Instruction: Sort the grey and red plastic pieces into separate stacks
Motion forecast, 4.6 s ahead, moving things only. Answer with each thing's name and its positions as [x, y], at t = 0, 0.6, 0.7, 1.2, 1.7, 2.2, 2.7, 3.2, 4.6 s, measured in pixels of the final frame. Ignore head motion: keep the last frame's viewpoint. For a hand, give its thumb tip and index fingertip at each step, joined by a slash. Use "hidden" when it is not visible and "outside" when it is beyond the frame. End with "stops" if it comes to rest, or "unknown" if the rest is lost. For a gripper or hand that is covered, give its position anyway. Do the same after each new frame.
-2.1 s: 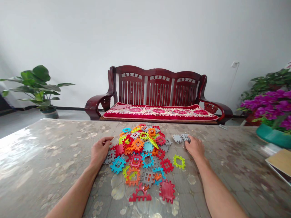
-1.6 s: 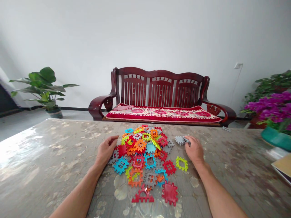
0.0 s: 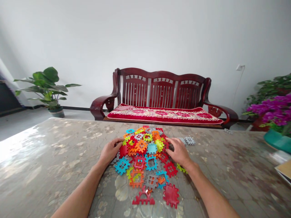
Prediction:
grey window tile: hidden [169, 145] [170, 145] [170, 144] [170, 142] [175, 146] [176, 147] [179, 144] [189, 140]
right hand: [168, 149]/[165, 139] [176, 148]/[170, 146] [178, 149]/[171, 145] [172, 148]/[169, 140] [174, 145]/[171, 142] [182, 148]/[175, 142] [175, 152]/[173, 140] [181, 148]/[177, 134] [193, 145]/[184, 134]

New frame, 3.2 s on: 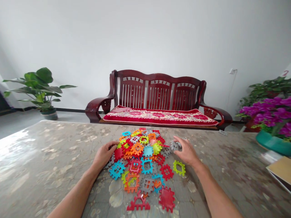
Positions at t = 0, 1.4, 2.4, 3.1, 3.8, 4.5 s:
grey window tile: [176, 146] [185, 142] hidden [186, 143] stops
left hand: [116, 146]/[119, 144] [116, 145]/[118, 144] [116, 146]/[119, 144] [116, 145]/[119, 142] [123, 148]/[124, 141] [123, 148]/[125, 144]
right hand: [178, 150]/[174, 137] [190, 146]/[181, 136] [183, 149]/[173, 137] [168, 146]/[162, 136] [150, 151]/[145, 143] [143, 155]/[141, 146]

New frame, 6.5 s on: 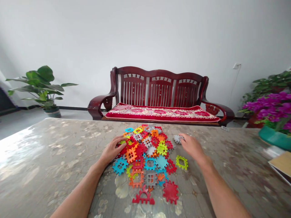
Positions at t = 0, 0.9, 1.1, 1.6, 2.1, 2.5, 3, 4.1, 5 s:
grey window tile: [178, 139] [186, 152] [187, 153] [189, 138] stops
right hand: [182, 139]/[178, 137] [192, 158]/[184, 150] [192, 158]/[187, 151] [192, 142]/[192, 138] [190, 141]/[188, 133] [192, 143]/[184, 132] [191, 145]/[181, 134] [190, 142]/[184, 130] [184, 167]/[179, 156]

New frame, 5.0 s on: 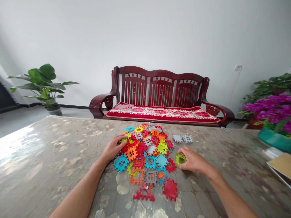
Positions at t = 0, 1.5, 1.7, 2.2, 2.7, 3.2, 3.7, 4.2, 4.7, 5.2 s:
grey window tile: [148, 140] [148, 140] [149, 138] [151, 130] [168, 131] [181, 146] [182, 150] [182, 147] [187, 137] [187, 139]
lime green frame tile: [181, 159] hidden hidden hidden [169, 155] stops
left hand: [127, 141]/[128, 138] [126, 142]/[129, 139] [126, 142]/[128, 138] [127, 141]/[128, 138] [125, 139]/[128, 139] [121, 136]/[126, 137] [124, 139]/[126, 138] stops
right hand: [183, 166]/[179, 155] [151, 139]/[146, 134] [151, 136]/[148, 132] [153, 130]/[155, 127] [170, 132]/[171, 128] [183, 140]/[181, 142] [186, 155]/[181, 146] [185, 152]/[181, 145] [191, 140]/[189, 131] [192, 144]/[184, 130]

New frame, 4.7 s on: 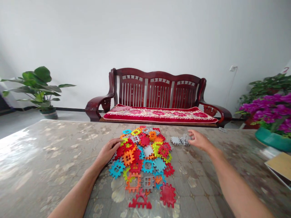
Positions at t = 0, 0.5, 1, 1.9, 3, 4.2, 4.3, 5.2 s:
solid grey tile: [148, 151] [148, 151] [148, 151] [148, 151] [161, 145] [176, 140] stops
right hand: [189, 141]/[187, 132] [190, 145]/[182, 132] [188, 145]/[178, 136] [151, 156]/[145, 145] [162, 141]/[160, 140] [179, 135]/[177, 134] [179, 137]/[177, 135] [178, 145]/[173, 135]

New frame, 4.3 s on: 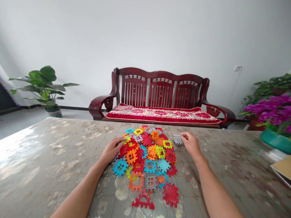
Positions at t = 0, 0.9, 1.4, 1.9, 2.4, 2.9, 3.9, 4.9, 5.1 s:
grey window tile: [151, 182] [151, 182] [151, 182] [151, 182] [151, 182] [151, 182] [151, 182] [148, 175] [149, 166]
right hand: [182, 137]/[180, 135] [180, 145]/[176, 135] [184, 145]/[177, 134] [185, 146]/[177, 135] [181, 145]/[175, 136] [176, 149]/[172, 140] [163, 143]/[164, 137] [155, 180]/[152, 173] [159, 170]/[155, 170]

